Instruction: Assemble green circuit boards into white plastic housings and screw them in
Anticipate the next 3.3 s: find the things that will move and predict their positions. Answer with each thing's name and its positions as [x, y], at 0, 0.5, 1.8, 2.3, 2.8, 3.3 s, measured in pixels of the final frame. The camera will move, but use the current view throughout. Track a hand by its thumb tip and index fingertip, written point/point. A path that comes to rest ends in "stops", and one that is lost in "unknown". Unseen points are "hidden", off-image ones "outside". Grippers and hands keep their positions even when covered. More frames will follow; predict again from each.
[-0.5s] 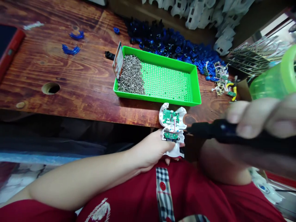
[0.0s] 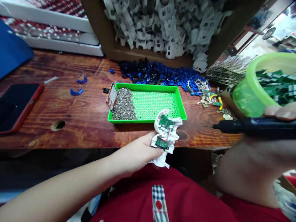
white housing with fitted boards: [165, 137] [159, 86] [160, 91] [160, 95] [161, 92] [154, 93]
left hand: [170, 154]/[171, 143] [169, 98]/[166, 86] [163, 107]/[162, 92] [159, 113]/[159, 101] [156, 108]/[159, 96] [155, 105]/[150, 92]

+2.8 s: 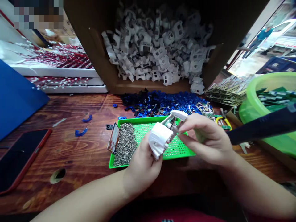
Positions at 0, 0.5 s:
white housing with fitted boards: [166, 133] [158, 135]
left hand: [162, 148]/[164, 135] [160, 144]/[154, 128]
right hand: [181, 137]/[181, 131] [167, 141]/[163, 121]

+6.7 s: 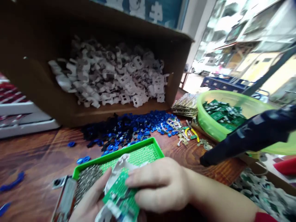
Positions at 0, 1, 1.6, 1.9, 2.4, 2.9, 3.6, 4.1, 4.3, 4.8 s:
white plastic housing: [119, 191] [122, 206] [125, 203] [125, 203] [128, 203] [133, 204] [129, 205] [127, 203] [120, 200] [124, 191]
large green circuit board: [122, 195] [128, 175] [127, 175] [128, 173] [127, 176] [131, 181] [128, 178] [125, 173] [120, 171] [121, 168]
left hand: [111, 187]/[125, 174] [114, 173]/[131, 159] [130, 179]/[133, 162] [129, 177]/[133, 162] [133, 178]/[133, 164] [137, 182]/[134, 169] [136, 178]/[132, 167] [136, 177]/[130, 162] [131, 177]/[128, 162] [123, 179]/[126, 174]
right hand: [146, 209]/[139, 201] [143, 187]/[138, 184] [141, 188]/[134, 183] [141, 189]/[135, 182] [140, 188]/[133, 184] [135, 177]/[137, 163] [132, 178]/[134, 164] [145, 156]/[143, 149] [169, 135]/[168, 135] [173, 137]/[175, 136]

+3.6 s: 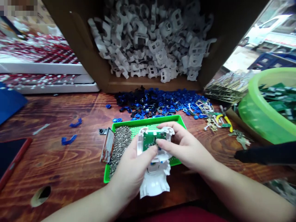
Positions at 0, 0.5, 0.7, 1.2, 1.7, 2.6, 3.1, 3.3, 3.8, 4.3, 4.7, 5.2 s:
white plastic housing: [154, 160] [152, 159] [148, 155] [152, 150] [151, 137] [150, 139] [158, 144] [160, 145] [159, 150] stops
large green circuit board: [154, 141] [151, 137] [147, 134] [149, 131] [147, 123] [147, 124] [157, 130] [159, 132] [159, 135] stops
round blue plastic button: hidden hidden hidden hidden [162, 140] [150, 144] [156, 149] [158, 150] stops
small green circuit board with white wire: hidden hidden hidden hidden hidden hidden [193, 111] [192, 106] [163, 134] [159, 135] [159, 136] [158, 138]
left hand: [164, 142]/[158, 133] [162, 142]/[155, 130] [158, 140]/[154, 129] [151, 141]/[154, 137] [152, 133]/[149, 118] [162, 144]/[154, 127] [168, 149]/[165, 135] [165, 150]/[158, 130] [157, 153]/[155, 126] [154, 143]/[155, 131] [152, 142]/[157, 135] [150, 142]/[153, 136]
right hand: [159, 142]/[159, 131] [172, 127]/[168, 122] [195, 114]/[193, 116] [197, 118]/[199, 118] [169, 148]/[161, 139] [189, 118]/[186, 112] [193, 114]/[194, 113] [190, 110]/[190, 110] [170, 141]/[166, 136] [170, 142]/[166, 135] [168, 142]/[165, 134] [171, 144]/[165, 138]

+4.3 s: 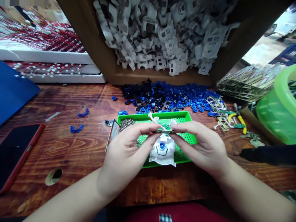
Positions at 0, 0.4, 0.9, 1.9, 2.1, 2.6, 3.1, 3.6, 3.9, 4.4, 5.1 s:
small green circuit board with white wire: [165, 131] [164, 132] [164, 134] [170, 137] [170, 126] [172, 115] [177, 113] [179, 125] [173, 134] [170, 125] [165, 128]
dark blue curved plastic insert: hidden hidden hidden hidden hidden hidden hidden [164, 140] [165, 142] [167, 134] [163, 133]
left hand: [158, 138]/[161, 126] [157, 138]/[163, 131] [154, 138]/[158, 131] [167, 145]/[162, 134] [147, 121]/[146, 114] [135, 102]/[134, 99] [135, 97]/[134, 93] [173, 159]/[175, 132] [174, 153]/[173, 137] [171, 137]/[175, 129] [164, 133]/[165, 143]
right hand: [176, 139]/[172, 131] [174, 139]/[171, 130] [177, 141]/[172, 134] [176, 144]/[173, 140] [176, 136]/[173, 130] [179, 123]/[176, 119] [186, 121]/[183, 112] [189, 132]/[188, 125] [182, 138]/[180, 131] [180, 132]/[177, 123] [176, 138]/[169, 129]

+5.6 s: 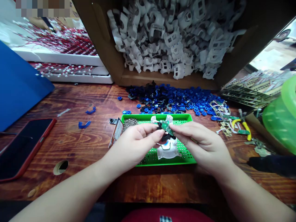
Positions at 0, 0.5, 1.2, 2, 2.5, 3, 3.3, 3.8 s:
white plastic housing: [166, 139] [166, 139] [166, 139] [166, 139] [161, 139] [165, 137] [171, 132] [165, 129]
large green circuit board: [164, 130] [164, 130] [164, 130] [164, 130] [163, 126] [166, 123] [170, 116] [165, 113]
small green circuit board with white wire: [166, 127] [166, 127] [165, 125] [179, 116] [171, 131] [173, 139] [174, 139] [162, 138]
dark blue curved plastic insert: [165, 133] [164, 133] [163, 131] [179, 120] [170, 136] [172, 143] [175, 142] [161, 142]
left hand: [167, 132]/[168, 140] [166, 129]/[167, 133] [166, 127]/[167, 130] [161, 140]/[154, 136] [173, 162]/[159, 141] [175, 158]/[167, 137] [179, 158]/[168, 130] [175, 145]/[172, 121]
right hand: [178, 137]/[168, 129] [178, 140]/[168, 126] [167, 147]/[167, 123] [177, 125]/[181, 112] [170, 142]/[171, 129] [175, 152]/[173, 136] [177, 152]/[178, 134] [174, 152]/[167, 138]

